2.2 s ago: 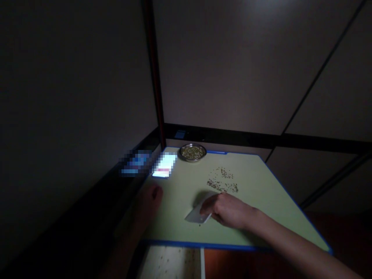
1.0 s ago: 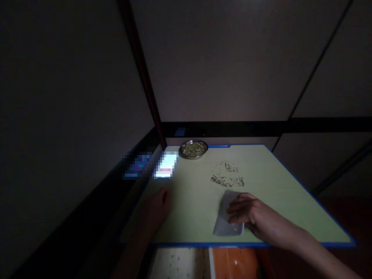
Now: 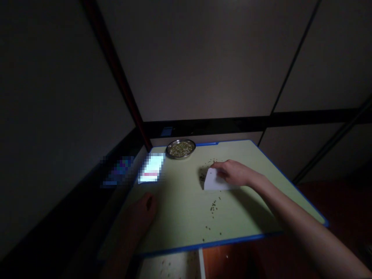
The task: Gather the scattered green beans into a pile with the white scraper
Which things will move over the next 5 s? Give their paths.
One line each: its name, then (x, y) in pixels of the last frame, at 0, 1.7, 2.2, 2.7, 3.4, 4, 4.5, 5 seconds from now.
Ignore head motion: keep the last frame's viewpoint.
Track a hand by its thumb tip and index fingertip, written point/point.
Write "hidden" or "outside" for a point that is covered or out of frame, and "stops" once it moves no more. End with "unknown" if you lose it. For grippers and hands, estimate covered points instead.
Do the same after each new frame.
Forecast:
white plastic scraper: (216, 181) (213, 204) (218, 221) (222, 223) (226, 223) (249, 211) (263, 200) (225, 165)
left hand: (154, 199)/(154, 201) (149, 207)/(150, 209) unknown
right hand: (221, 175)/(212, 173) (214, 193)/(206, 193) (214, 208)/(206, 208) (218, 209)/(209, 210) (222, 210)/(215, 211) (255, 194)/(250, 190) (274, 193)/(273, 189) (230, 157)/(231, 148)

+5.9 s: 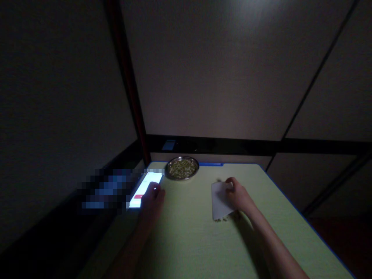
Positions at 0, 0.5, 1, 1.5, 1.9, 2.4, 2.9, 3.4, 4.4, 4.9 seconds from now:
white plastic scraper: (223, 201) (232, 166) (218, 185) (232, 186) (215, 190) (227, 190) (238, 190) (224, 197) (218, 199) (220, 195)
loose green beans: (226, 218) (224, 206) (225, 208) (225, 209) (225, 210) (224, 210) (224, 209) (218, 212) (223, 212) (223, 213)
left hand: (163, 190)/(159, 193) (168, 193)/(166, 195) (169, 194)/(167, 195) (171, 194)/(169, 195) stops
right hand: (229, 191)/(226, 185) (234, 162)/(232, 164) (228, 187)/(224, 187) (235, 191)/(231, 191) (220, 192)/(217, 190) unknown

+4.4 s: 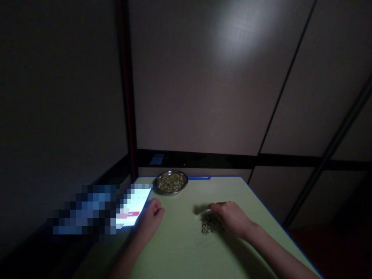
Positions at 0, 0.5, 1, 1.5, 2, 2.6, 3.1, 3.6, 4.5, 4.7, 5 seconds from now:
white plastic scraper: (206, 212) (208, 206) (198, 221) (213, 223) (223, 200) (213, 205) (213, 213) (214, 206) (222, 216) (224, 198) (207, 202)
loose green beans: (211, 223) (212, 224) (208, 228) (211, 226) (214, 224) (215, 224) (217, 225) stops
right hand: (217, 214)/(211, 215) (218, 207)/(213, 208) (207, 217)/(197, 223) (222, 226)/(213, 231) (229, 196)/(223, 187) (219, 204)/(209, 195) (222, 211)/(211, 204) (216, 196)/(213, 187) (227, 201)/(226, 194) (225, 189)/(224, 187) (217, 203)/(213, 205)

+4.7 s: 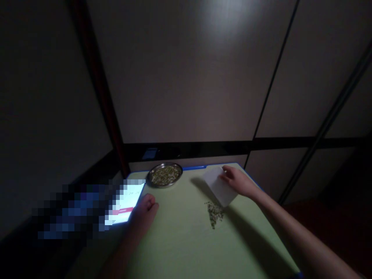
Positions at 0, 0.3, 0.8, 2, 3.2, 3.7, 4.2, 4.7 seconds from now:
white plastic scraper: (220, 186) (203, 191) (212, 210) (226, 191) (221, 191) (227, 189) (230, 187) (233, 189)
right hand: (221, 176)/(219, 175) (213, 191)/(209, 193) (223, 214)/(217, 216) (231, 176)/(230, 179) (226, 180)/(225, 181) (231, 177)/(231, 177) (235, 176)/(235, 176) (238, 178)/(238, 177)

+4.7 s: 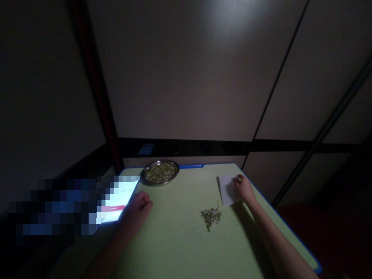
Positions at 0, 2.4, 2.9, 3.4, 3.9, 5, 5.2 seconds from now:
white plastic scraper: (230, 190) (230, 187) (219, 190) (228, 187) (229, 192) (234, 222) (243, 221)
right hand: (235, 179)/(235, 178) (236, 177)/(236, 177) (224, 177)/(225, 175) (233, 176)/(233, 174) (235, 183)/(234, 184) (252, 233)/(233, 227) (256, 231)/(241, 227)

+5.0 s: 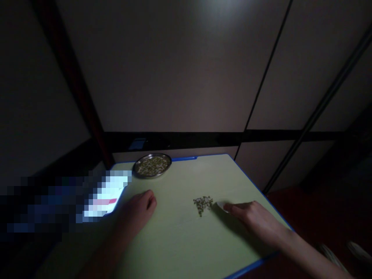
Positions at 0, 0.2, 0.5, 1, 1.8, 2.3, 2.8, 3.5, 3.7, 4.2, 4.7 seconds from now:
white plastic scraper: (224, 207) (232, 205) (229, 215) (225, 248) (233, 241) (222, 253) (232, 198) (206, 204) (202, 200) (198, 205) (205, 194)
loose green beans: (203, 205) (203, 205) (203, 205) (203, 205) (203, 205) (203, 205) (203, 205) (193, 208) (186, 210) stops
left hand: (153, 199)/(151, 204) (153, 199)/(151, 204) (154, 199)/(151, 204) (153, 199)/(151, 204) (154, 198)/(151, 204) (154, 199)/(151, 205) (154, 199)/(151, 205) (153, 199)/(151, 205) (151, 197)/(149, 203) (144, 197)/(145, 198) (144, 193)/(143, 187)
right hand: (240, 215)/(223, 211) (244, 213)/(230, 211) (246, 227)/(228, 223) (232, 247)/(232, 255) (223, 228)/(226, 232) (208, 239)/(211, 243) (228, 181)/(230, 186) (206, 186)/(208, 190) (203, 181)/(205, 185) (198, 186)/(200, 191) (203, 178)/(205, 182)

